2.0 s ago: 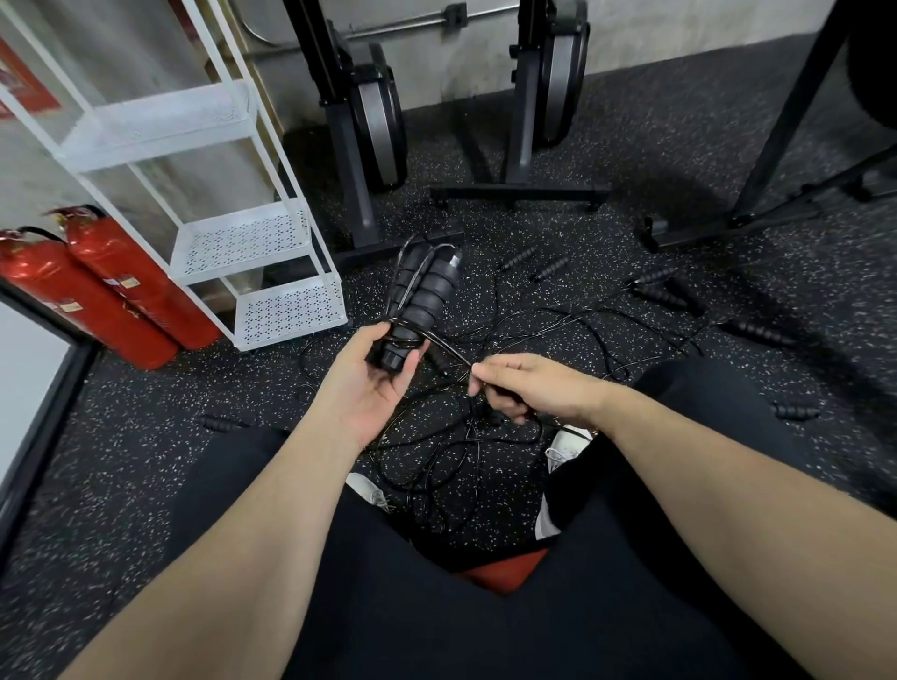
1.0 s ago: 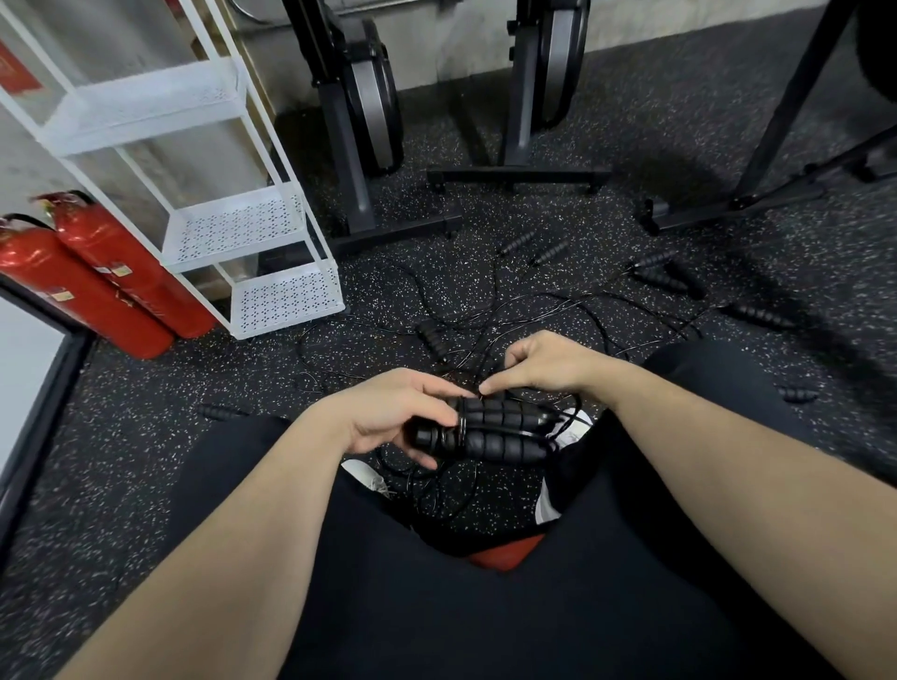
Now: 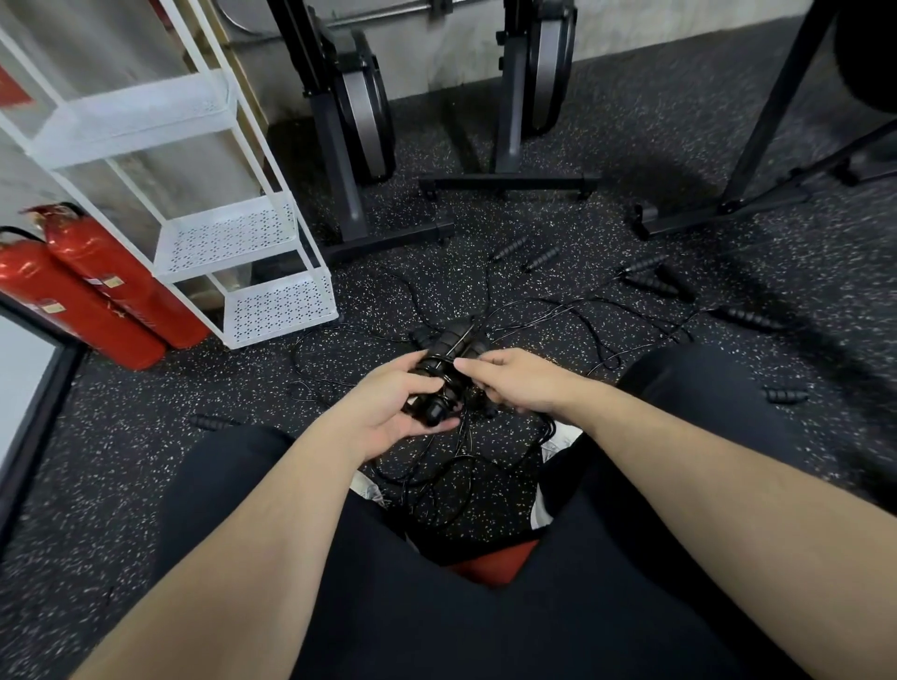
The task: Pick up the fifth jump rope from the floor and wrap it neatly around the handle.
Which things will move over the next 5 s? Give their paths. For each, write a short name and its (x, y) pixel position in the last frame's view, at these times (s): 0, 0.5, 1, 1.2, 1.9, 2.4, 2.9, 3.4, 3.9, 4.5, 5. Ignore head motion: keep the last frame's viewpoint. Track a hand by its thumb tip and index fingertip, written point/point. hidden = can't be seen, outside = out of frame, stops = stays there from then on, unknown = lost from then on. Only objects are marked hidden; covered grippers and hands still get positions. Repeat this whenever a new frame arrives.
black jump rope with foam handles: (444, 373) (448, 339) (443, 335) (420, 332) (375, 313) (469, 397) (473, 434) (451, 433) (437, 388) (436, 367) (442, 365)
left hand: (444, 392)/(454, 360) (439, 365)/(448, 329) (442, 335)/(445, 341) (417, 326)/(425, 335) (365, 303)/(410, 320) (460, 378)/(465, 393) (480, 427)/(473, 372) (464, 418)/(457, 411) (445, 372)/(453, 376) (439, 354)/(458, 358) (439, 325)/(470, 357)
right hand: (455, 357)/(480, 386) (461, 341)/(463, 358) (445, 345)/(459, 352) (451, 347)/(471, 377) (468, 341)/(478, 372) (497, 369)/(494, 378) (461, 366)/(488, 371) (458, 387)/(484, 385) (461, 359)/(466, 387) (457, 350)/(456, 374) (461, 357)/(455, 360)

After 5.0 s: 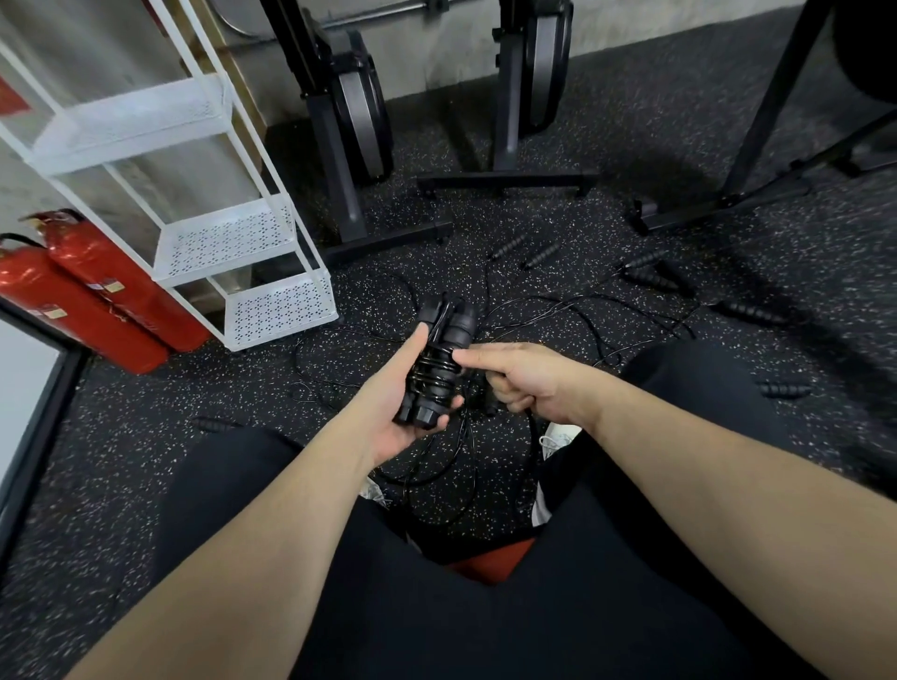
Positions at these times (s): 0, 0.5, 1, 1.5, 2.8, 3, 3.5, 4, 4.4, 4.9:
black jump rope with foam handles: (436, 365) (423, 348) (381, 338) (411, 348) (425, 422) (428, 403) (426, 374) (426, 378) (369, 350) (430, 402)
left hand: (431, 325)/(465, 357) (417, 324)/(430, 333) (371, 316)/(405, 329) (401, 323)/(442, 345) (445, 389)/(426, 389) (445, 375)/(432, 381) (434, 344)/(431, 354) (434, 341)/(451, 355) (365, 316)/(402, 329) (440, 367)/(458, 387)
right hand: (455, 357)/(450, 360) (445, 347)/(458, 362) (449, 343)/(474, 374) (454, 352)/(465, 382) (453, 355)/(474, 400) (443, 356)/(460, 396) (448, 343)/(476, 369) (443, 348)/(474, 378) (467, 337)/(453, 358) (461, 374)/(486, 384)

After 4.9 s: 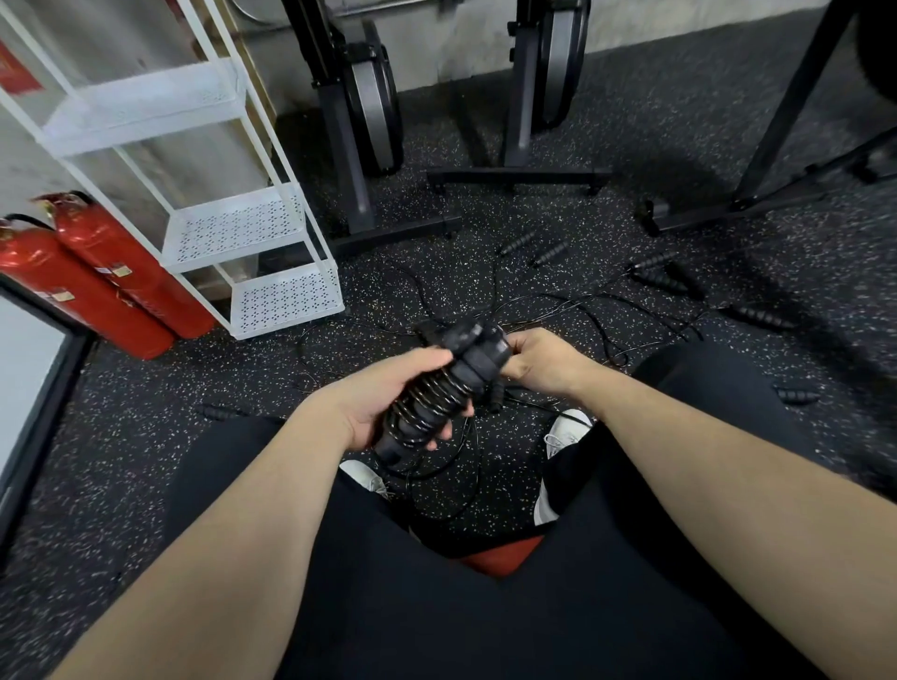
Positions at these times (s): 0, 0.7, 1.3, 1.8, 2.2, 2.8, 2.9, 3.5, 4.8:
black jump rope with foam handles: (442, 395) (446, 436) (447, 401) (427, 376) (419, 369) (396, 369) (414, 382) (451, 444) (440, 393)
left hand: (454, 361)/(471, 381) (488, 411)/(469, 398) (460, 361)/(442, 355) (434, 345)/(435, 348) (412, 307)/(443, 341) (401, 303)/(446, 341) (426, 317)/(459, 370) (516, 404)/(488, 406) (452, 335)/(437, 356)
right hand: (473, 368)/(497, 379) (468, 374)/(495, 362) (452, 356)/(476, 390) (469, 343)/(488, 373) (471, 337)/(494, 370) (470, 358)/(481, 383) (470, 359)/(485, 382) (464, 362)/(477, 362) (475, 364)/(472, 363)

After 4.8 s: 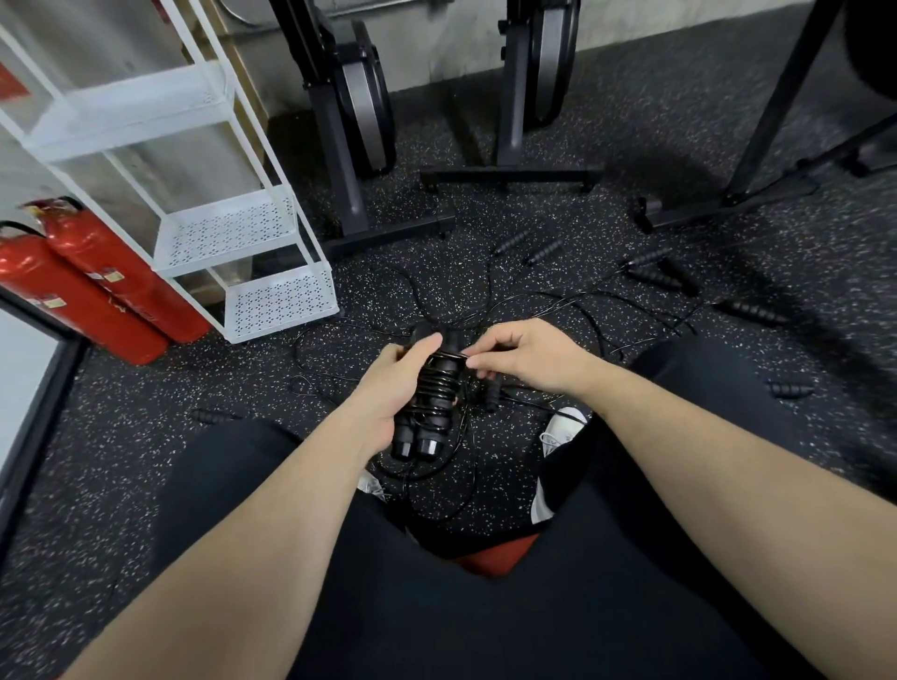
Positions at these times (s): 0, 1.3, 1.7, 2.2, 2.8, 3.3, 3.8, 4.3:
left hand: (443, 335)/(429, 357) (453, 335)/(430, 334) (446, 338)/(426, 339) (440, 346)/(436, 347) (440, 355)/(438, 355) (442, 353)/(435, 354) (440, 345)/(429, 347) (438, 340)/(432, 346)
right hand: (467, 364)/(463, 363) (480, 325)/(484, 300) (469, 347)/(468, 331) (465, 356)/(461, 337) (463, 357)/(454, 342) (460, 355)/(458, 344) (456, 346)/(452, 337) (450, 347)/(452, 297)

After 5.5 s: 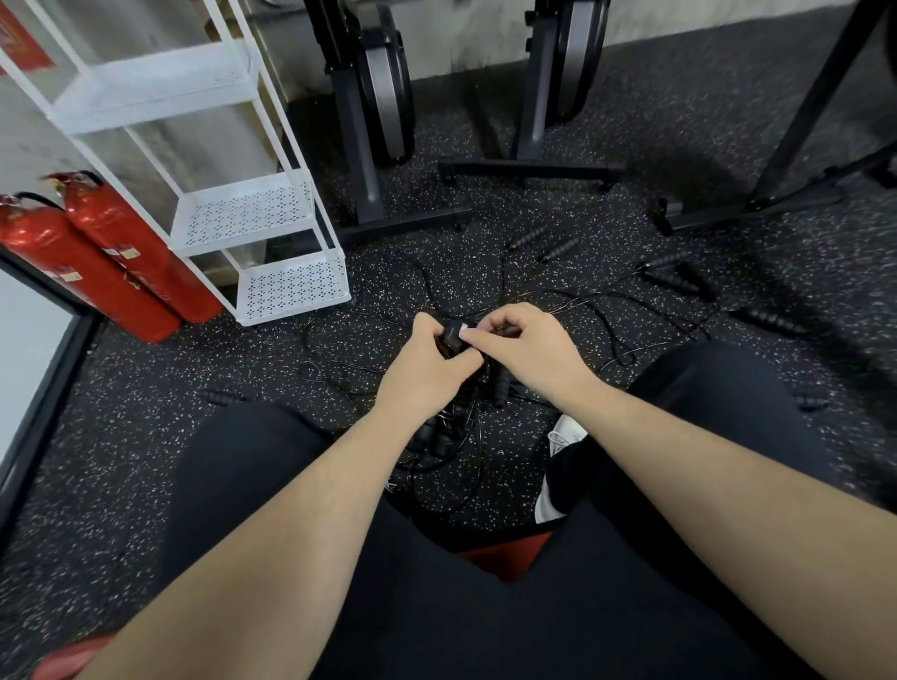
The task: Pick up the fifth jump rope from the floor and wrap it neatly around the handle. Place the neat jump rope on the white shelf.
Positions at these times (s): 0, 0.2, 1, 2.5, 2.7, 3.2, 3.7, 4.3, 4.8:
black jump rope with foam handles: (451, 393) (460, 389) (454, 391) (465, 147) (412, 52) outside outside (195, 33) (212, 57)
left hand: (477, 345)/(447, 342) (491, 348)/(451, 341) (476, 352)/(451, 324) (450, 139)/(435, 137) (403, 61)/(384, 98) outside outside/(125, 24) (200, 49)/(192, 63) (207, 68)/(199, 64)
right hand: (464, 333)/(474, 339) (471, 328)/(481, 337) (449, 337)/(443, 335) (468, 122)/(453, 148) (391, 2)/(389, 64) outside outside (233, 61)/(242, 16) (243, 83)/(242, 41)

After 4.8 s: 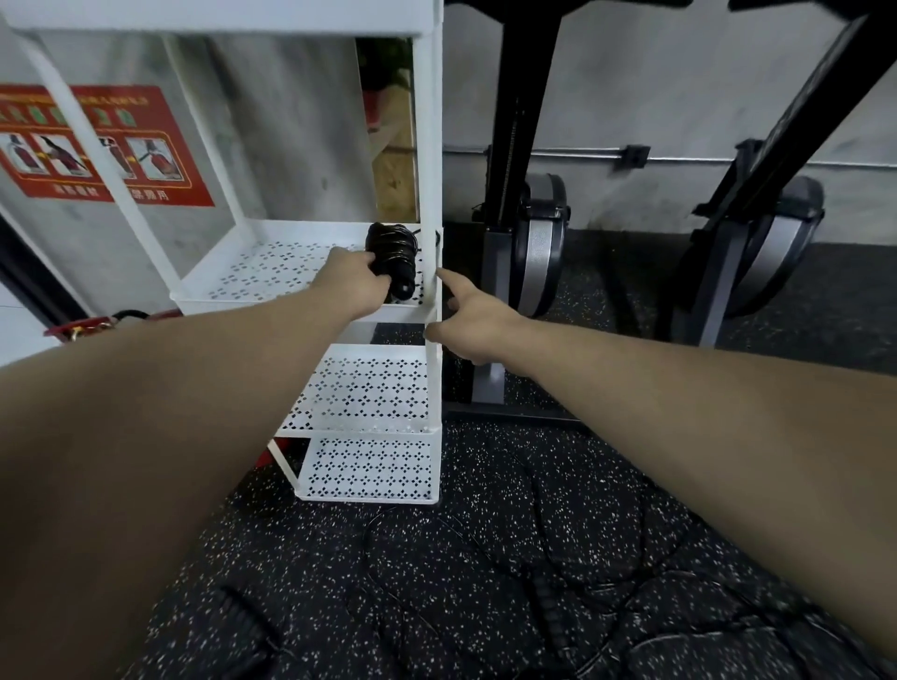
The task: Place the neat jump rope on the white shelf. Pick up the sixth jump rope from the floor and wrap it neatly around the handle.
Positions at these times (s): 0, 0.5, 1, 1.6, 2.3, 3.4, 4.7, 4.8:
black jump rope with foam handles: (547, 610) (547, 610) (547, 610) (547, 610) outside outside outside (655, 669)
left hand: (384, 274)/(373, 258) (477, 394)/(483, 362) outside outside (547, 645)/(580, 619) (556, 605)/(545, 600) outside outside
right hand: (431, 324)/(443, 262) (497, 422)/(499, 332) outside outside outside (768, 670)/outside outside outside

